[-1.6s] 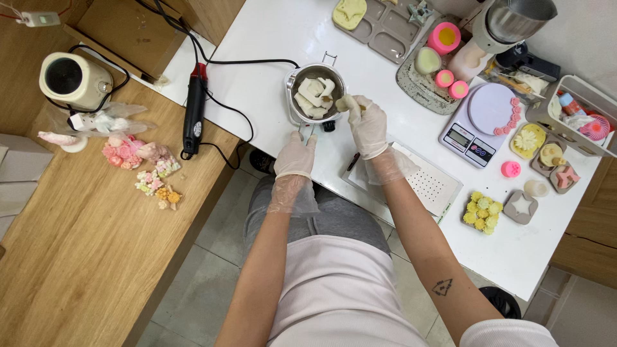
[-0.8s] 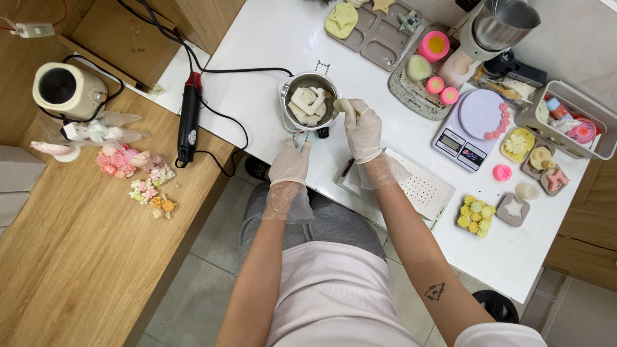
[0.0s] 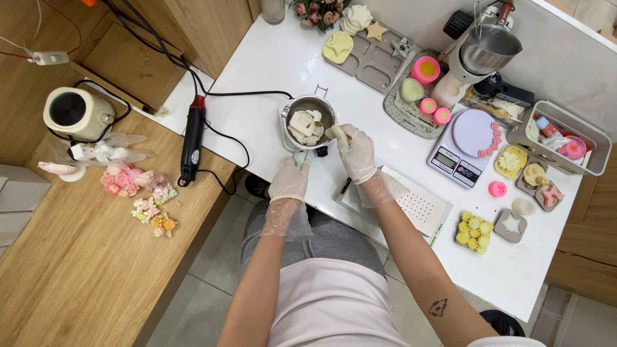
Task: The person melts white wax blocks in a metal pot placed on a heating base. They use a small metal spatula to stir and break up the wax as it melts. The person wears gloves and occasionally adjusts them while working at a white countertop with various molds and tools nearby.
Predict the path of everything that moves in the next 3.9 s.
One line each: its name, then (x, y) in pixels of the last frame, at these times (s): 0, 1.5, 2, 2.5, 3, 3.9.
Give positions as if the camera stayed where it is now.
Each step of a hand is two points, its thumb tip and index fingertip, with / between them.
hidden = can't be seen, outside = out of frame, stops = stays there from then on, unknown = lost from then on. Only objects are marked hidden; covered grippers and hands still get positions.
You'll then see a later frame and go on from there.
left hand: (307, 164)/(293, 165) (309, 162)/(296, 162) (310, 163)/(296, 164) (313, 168)/(279, 148) (424, 266)/(543, 193) (556, 231)/(539, 150)
right hand: (334, 129)/(332, 131) (335, 121)/(327, 121) (340, 123)/(332, 123) (334, 127)/(332, 129) (338, 130)/(333, 132) (348, 137)/(332, 139)

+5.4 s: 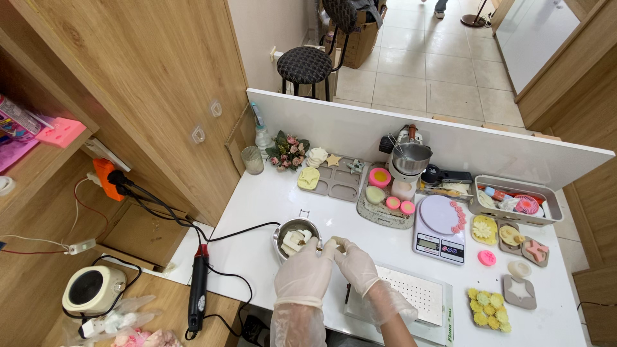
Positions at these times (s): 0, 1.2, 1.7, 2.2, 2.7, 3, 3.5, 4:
left hand: (329, 245)/(314, 244) (240, 241)/(198, 240) (252, 241)/(208, 237) (266, 249)/(224, 241) (269, 250)/(231, 241) (274, 253)/(238, 245) (273, 265)/(260, 265) (280, 272)/(297, 278)
right hand: (330, 248)/(335, 239) (419, 181)/(436, 165) (400, 180)/(410, 162) (306, 118)/(306, 69) unknown

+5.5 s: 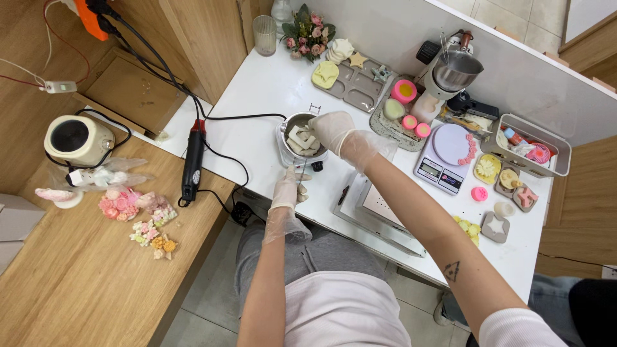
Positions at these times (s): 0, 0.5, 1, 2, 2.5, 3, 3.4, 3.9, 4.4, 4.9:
small metal spatula: (308, 128) (300, 127) (298, 128) (308, 132) (306, 131) (314, 135) (316, 136) (318, 140) (322, 153) (340, 161)
left hand: (290, 165)/(309, 179) (290, 166)/(309, 179) (291, 167)/(310, 182) (291, 166)/(311, 180) (291, 167)/(310, 181) (292, 167)/(311, 181) (292, 168)/(311, 181) (291, 167)/(310, 181) (291, 167)/(310, 180) (288, 169)/(288, 179)
right hand: (316, 132)/(317, 133) (324, 133)/(321, 130) (322, 132)/(318, 129) (327, 135)/(326, 134) (318, 130)/(320, 130) (328, 134)/(331, 133) (330, 138)/(333, 138) (328, 139)/(331, 139) (329, 164)/(326, 151) (394, 152)/(404, 130)

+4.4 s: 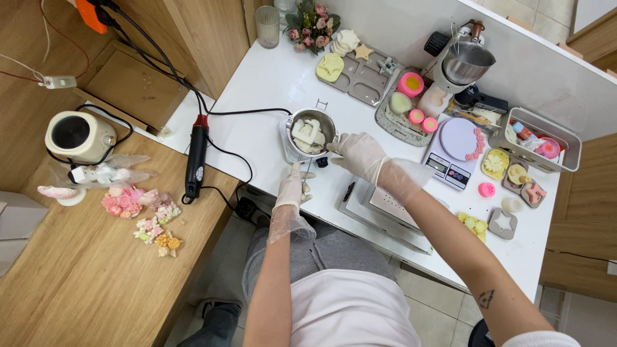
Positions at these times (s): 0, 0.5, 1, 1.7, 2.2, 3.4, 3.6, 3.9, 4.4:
small metal spatula: (326, 149) (344, 157) stops
left hand: (295, 164)/(313, 177) (292, 166)/(291, 176) (272, 158)/(255, 164) (281, 167)/(301, 174) (254, 157)/(249, 160) (264, 136)/(251, 131) (243, 129)/(202, 119) (238, 126)/(187, 124) (213, 111)/(158, 112)
right hand: (333, 161)/(330, 147) (399, 148)/(409, 125) (411, 163)/(408, 168) (400, 165)/(399, 171) (403, 165)/(401, 171) (402, 169)/(399, 176) (402, 169)/(400, 176) (402, 169)/(400, 175) (415, 159)/(425, 146)

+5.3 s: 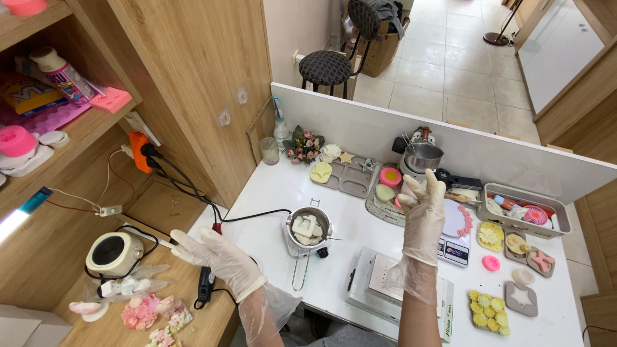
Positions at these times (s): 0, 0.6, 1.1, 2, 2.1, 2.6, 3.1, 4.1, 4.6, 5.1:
left hand: (212, 218)/(185, 219) (264, 245)/(245, 217) (292, 300)/(283, 229) (232, 225)/(206, 215) (238, 221)/(205, 212) (261, 207)/(228, 198) (265, 201)/(237, 195) (257, 201)/(251, 184) (200, 204)/(231, 157) (207, 186)/(243, 148)
right hand: (444, 185)/(426, 171) (434, 183)/(414, 175) (417, 182)/(400, 179) (380, 185)/(357, 184) (359, 190)/(337, 193) (281, 281)/(288, 264) (282, 281)/(288, 266) (320, 287)/(323, 286) (306, 272)/(307, 247) (287, 279)/(275, 268)

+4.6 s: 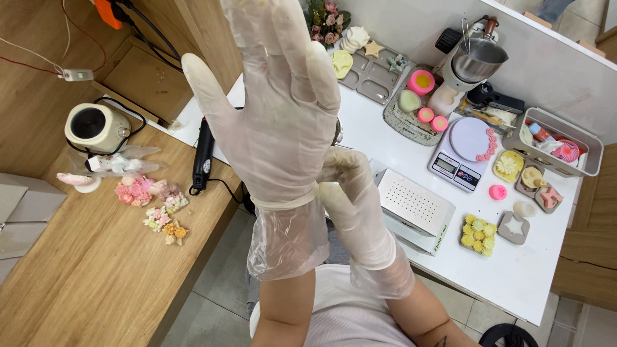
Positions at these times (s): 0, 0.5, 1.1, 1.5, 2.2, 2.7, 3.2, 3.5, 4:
left hand: (187, 67)/outside (197, 40)/outside outside (430, 3)/outside (273, 142)/(265, 146) (293, 153)/(310, 162) (293, 153)/(314, 171) stops
right hand: (320, 185)/(324, 156) (296, 190)/(282, 173) (404, 134)/(349, 100) (332, 186)/(293, 139) (447, 141)/(425, 135) (440, 150)/(421, 142) (398, 134)/(400, 130) (368, 152)/(375, 158) (367, 153)/(372, 160)

